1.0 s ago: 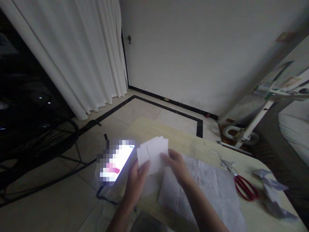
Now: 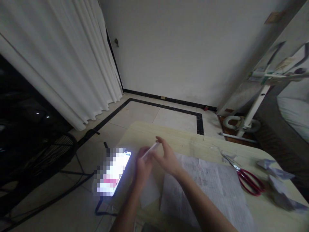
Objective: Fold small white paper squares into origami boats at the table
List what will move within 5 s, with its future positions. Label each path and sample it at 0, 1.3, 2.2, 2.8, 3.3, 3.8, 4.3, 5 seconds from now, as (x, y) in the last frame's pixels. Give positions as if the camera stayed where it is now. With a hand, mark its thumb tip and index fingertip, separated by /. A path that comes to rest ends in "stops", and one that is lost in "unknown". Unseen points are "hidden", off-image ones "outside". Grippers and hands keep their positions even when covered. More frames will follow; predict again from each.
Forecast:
small white paper sheet: (150, 192) (150, 192) (141, 191) (202, 152) (204, 140) (206, 143) (207, 145) (206, 149)
left hand: (153, 151)/(152, 149) (143, 149)/(138, 143) (131, 188)/(133, 188) (198, 146)/(194, 147) (204, 138)/(202, 137) (203, 139)/(202, 137) (207, 141)/(206, 141) (207, 143)/(207, 143)
right hand: (152, 151)/(155, 138) (156, 149)/(153, 150) (176, 147)/(173, 145) (214, 149)/(212, 153) (213, 139)/(209, 139) (220, 139)/(211, 139) (213, 142)/(210, 138) (210, 141)/(206, 140)

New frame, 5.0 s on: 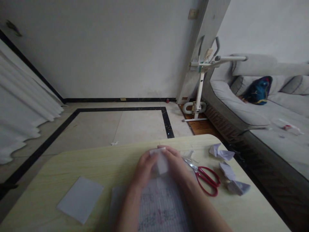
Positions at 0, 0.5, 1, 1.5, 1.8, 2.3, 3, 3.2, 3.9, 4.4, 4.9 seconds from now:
small white paper sheet: (160, 160) (157, 157) (157, 157) (157, 159) (157, 159) (157, 159) (157, 160) (157, 159) (156, 158) (158, 155) (157, 153)
left hand: (159, 154)/(161, 150) (156, 150)/(158, 151) (155, 150)/(156, 150) (156, 151)/(157, 154) (157, 151)/(158, 152) (156, 150)/(158, 153) (156, 150)/(157, 154) (155, 150)/(157, 152) (154, 149)/(156, 153) (156, 150)/(156, 149) (154, 149)/(154, 146)
right hand: (162, 149)/(158, 148) (163, 148)/(161, 148) (162, 149)/(161, 151) (161, 149)/(160, 152) (161, 149)/(159, 152) (161, 150)/(159, 152) (161, 150)/(159, 152) (161, 149)/(159, 153) (161, 149)/(162, 156) (164, 148)/(165, 156) (162, 149)/(164, 159)

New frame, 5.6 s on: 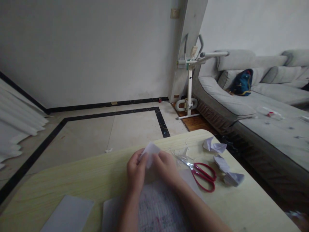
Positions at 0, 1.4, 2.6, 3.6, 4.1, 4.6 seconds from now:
left hand: (148, 153)/(147, 149) (144, 151)/(146, 152) (147, 152)/(148, 158) (149, 153)/(150, 158) stops
right hand: (154, 154)/(152, 162) (150, 155)/(149, 163) (155, 153)/(155, 162) (157, 154)/(156, 162) (158, 153)/(158, 161) (159, 152)/(160, 160)

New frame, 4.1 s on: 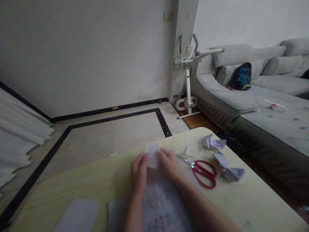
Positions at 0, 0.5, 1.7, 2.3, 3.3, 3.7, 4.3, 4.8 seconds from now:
small white paper sheet: (153, 156) (154, 158) (154, 162) (148, 158) (152, 159) (150, 161) (150, 160) (154, 151)
left hand: (149, 155)/(151, 160) (150, 155)/(150, 161) (150, 156)/(151, 160) (146, 153)/(148, 157) (151, 154)/(152, 152) (152, 157)/(153, 155) (152, 155)/(154, 153) (153, 156)/(152, 147)
right hand: (158, 153)/(159, 161) (159, 153)/(160, 160) (160, 151)/(163, 159) (154, 153)/(157, 162) (157, 159)/(155, 151) (157, 161)/(155, 155) (156, 164)/(155, 157) (161, 148)/(162, 151)

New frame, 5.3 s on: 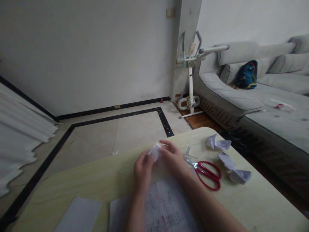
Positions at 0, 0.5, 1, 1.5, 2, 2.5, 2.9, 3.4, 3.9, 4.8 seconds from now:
small white paper sheet: (155, 151) (156, 152) (156, 152) (157, 153) (157, 154) (157, 154) (156, 154) (153, 158) (154, 159) (154, 160)
left hand: (154, 154)/(155, 151) (157, 155)/(157, 151) (155, 153)/(156, 154) (156, 154)/(158, 156) (157, 155)/(159, 156) (157, 155)/(158, 156) (156, 155)/(156, 153) (150, 153)/(151, 151) (151, 153)/(154, 153) (152, 153)/(155, 153)
right hand: (160, 149)/(160, 144) (160, 148)/(158, 149) (158, 149)/(156, 151) (159, 149)/(157, 155) (159, 149)/(157, 156) (160, 149)/(158, 157) (160, 150)/(158, 156) (155, 154)/(153, 156) (155, 153)/(155, 158) (155, 154)/(157, 155)

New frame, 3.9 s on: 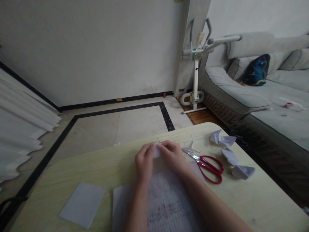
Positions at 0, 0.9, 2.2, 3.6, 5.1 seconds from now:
small white paper sheet: (156, 151) (157, 152) (156, 153) (156, 151) (155, 144)

